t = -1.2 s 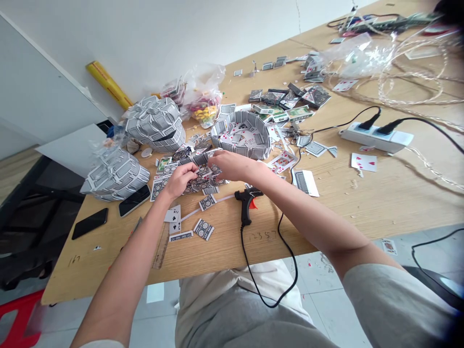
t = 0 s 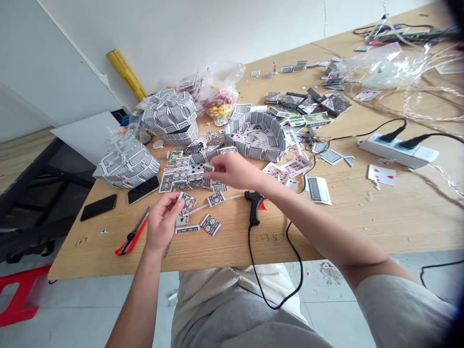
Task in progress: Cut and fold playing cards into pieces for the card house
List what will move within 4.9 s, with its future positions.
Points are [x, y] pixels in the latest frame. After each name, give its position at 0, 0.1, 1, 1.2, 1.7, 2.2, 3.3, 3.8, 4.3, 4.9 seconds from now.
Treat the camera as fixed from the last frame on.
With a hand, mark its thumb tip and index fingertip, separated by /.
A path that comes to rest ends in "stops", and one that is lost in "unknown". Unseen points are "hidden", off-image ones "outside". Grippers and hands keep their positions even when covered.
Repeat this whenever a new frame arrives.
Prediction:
folded patterned card piece: hidden hidden hidden hidden hidden hidden [219, 184] [223, 194] [207, 205] [178, 224]
left hand: [184, 199]/[184, 198] [183, 195]/[184, 193] [200, 174]/[201, 175] [194, 176]/[199, 169] [195, 185]/[191, 173] [192, 185]/[189, 167] [184, 205]/[183, 204] [186, 207]/[188, 204] [208, 208]/[206, 215] [178, 227]/[178, 219]
right hand: [205, 176]/[215, 179] [208, 187]/[209, 182] [206, 183]/[205, 177] [201, 179]/[201, 169] [195, 177]/[199, 176] [201, 171]/[203, 173] [233, 190]/[225, 188] [225, 195]/[225, 188] [216, 210]/[218, 200] [217, 220]/[219, 223]

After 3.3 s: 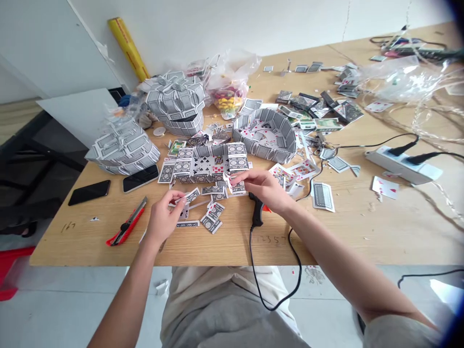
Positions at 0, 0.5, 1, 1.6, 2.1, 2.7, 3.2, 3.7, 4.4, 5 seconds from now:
folded patterned card piece: [227, 182] [229, 192] [212, 202] [179, 220] [184, 228] [189, 236] [192, 236] [187, 238] [192, 248] [186, 243]
folded patterned card piece: [211, 222] [211, 222] [211, 222] [211, 222] [211, 225] [207, 230] [210, 233] [216, 236] [215, 241] [212, 243]
left hand: [185, 200]/[184, 199] [188, 202]/[190, 200] [213, 205]/[209, 213] [178, 223]/[178, 214] [183, 233]/[179, 223] [188, 241]/[184, 224] [195, 244]/[190, 225] [188, 242]/[185, 221] [192, 253]/[191, 246] [185, 246]/[182, 240]
right hand: [241, 189]/[232, 186] [232, 194]/[232, 187] [222, 209]/[223, 198] [220, 218]/[221, 221] [214, 231]/[208, 218] [207, 234]/[207, 223] [209, 240]/[210, 223] [213, 237]/[212, 224] [213, 243]/[214, 242] [218, 248]/[216, 235]

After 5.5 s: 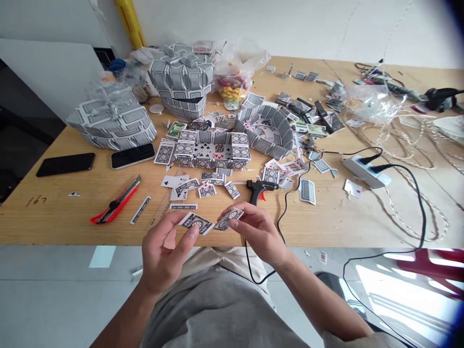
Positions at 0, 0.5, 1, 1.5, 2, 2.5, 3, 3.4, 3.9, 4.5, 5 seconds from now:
folded patterned card piece: [196, 223] [202, 220] [203, 219] [204, 224] [206, 227] [206, 230] [206, 232] [207, 235] [209, 227] [209, 222] [207, 224]
folded patterned card piece: [228, 218] [228, 222] [227, 225] [227, 223] [223, 221] [220, 222] [221, 223] [219, 226] [220, 220] [217, 222] [214, 224]
left hand: [196, 226]/[196, 217] [203, 222]/[201, 219] [203, 222]/[202, 219] [209, 228]/[208, 228] [204, 223]/[200, 239] [203, 221]/[196, 239] [205, 219]/[194, 239] [206, 220]/[197, 238] [208, 234]/[202, 237] [207, 237]/[212, 228] [201, 238]/[204, 221]
right hand: [228, 222]/[226, 215] [230, 223]/[223, 220] [227, 226]/[223, 224] [225, 227]/[221, 217] [223, 222]/[219, 207] [220, 220]/[215, 206] [219, 220]/[214, 206] [217, 226]/[211, 210] [221, 219]/[219, 200] [212, 254]/[210, 203] [210, 245]/[208, 223]

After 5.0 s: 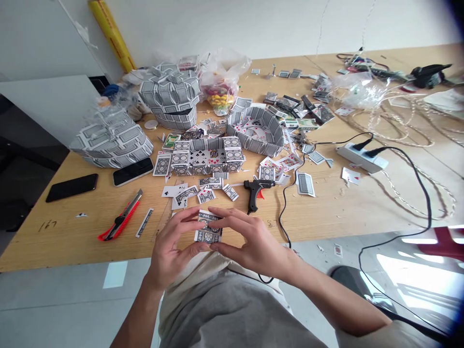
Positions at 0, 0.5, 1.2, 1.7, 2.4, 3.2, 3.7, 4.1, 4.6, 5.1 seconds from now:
left hand: [203, 243]/[203, 226] [204, 246]/[199, 233] [203, 242]/[199, 238] [202, 244]/[195, 232] [205, 244]/[202, 226] [207, 242]/[207, 230] [208, 242]/[209, 232] [210, 242]/[211, 233] [207, 238]/[211, 230] [203, 222]/[203, 216]
right hand: [211, 248]/[207, 227] [211, 252]/[206, 231] [213, 250]/[207, 238] [213, 250]/[212, 217] [215, 244]/[211, 226] [217, 247]/[214, 232] [218, 244]/[215, 234] [220, 245]/[214, 234] [219, 242]/[215, 233] [221, 223]/[216, 216]

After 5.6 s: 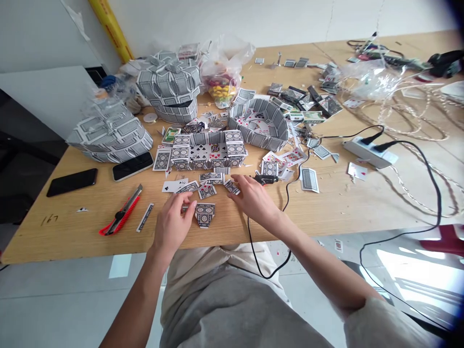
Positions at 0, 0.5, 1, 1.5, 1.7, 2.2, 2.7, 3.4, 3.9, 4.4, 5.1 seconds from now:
folded card piece with red pips: [207, 191] [209, 188] [208, 200] [213, 238] [210, 248] [180, 241] [180, 218] [181, 217] [181, 218] [185, 221] [189, 222]
folded patterned card piece: hidden hidden hidden hidden hidden [216, 178] [216, 178] [216, 180] [218, 193] [213, 211] [212, 214]
narrow folded card piece: hidden hidden [214, 201] [220, 239] [218, 247] [226, 216] [222, 206] stops
left hand: [194, 202]/[193, 195] [201, 187]/[204, 186] [206, 202]/[204, 200] [207, 234]/[208, 231] [212, 241]/[210, 248] [177, 237]/[178, 244] [179, 214]/[180, 221] [180, 214]/[182, 220] [180, 214]/[182, 220] [183, 216]/[183, 221] [187, 221]/[189, 225]
right hand: [231, 194]/[229, 179] [234, 194]/[227, 181] [215, 208]/[210, 194] [215, 264]/[205, 227] [215, 272]/[202, 235] [226, 231]/[215, 207] [220, 186]/[220, 177] [220, 186]/[214, 174] [219, 203]/[215, 184] [221, 213]/[216, 207] [219, 215]/[214, 197]

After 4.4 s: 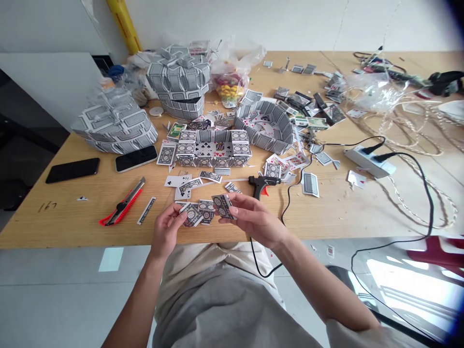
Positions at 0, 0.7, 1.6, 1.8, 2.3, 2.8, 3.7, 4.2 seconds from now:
folded card piece with red pips: [191, 215] [201, 216] [228, 250] [224, 245] [221, 241] [218, 240] [219, 249] [216, 237]
folded patterned card piece: [223, 206] [221, 210] [236, 213] [233, 216] [232, 220] [232, 229] [245, 223] [236, 229]
left hand: [186, 211]/[185, 216] [192, 216]/[194, 220] [223, 242]/[223, 252] [218, 237]/[217, 248] [214, 232]/[215, 244] [212, 233]/[213, 243] [210, 239]/[210, 252] [212, 235]/[210, 244]
right hand: [228, 210]/[221, 203] [225, 211]/[219, 194] [236, 218]/[237, 214] [235, 221]/[235, 216] [233, 223]/[232, 219] [235, 243]/[228, 228] [248, 221]/[242, 220] [235, 216]/[238, 230]

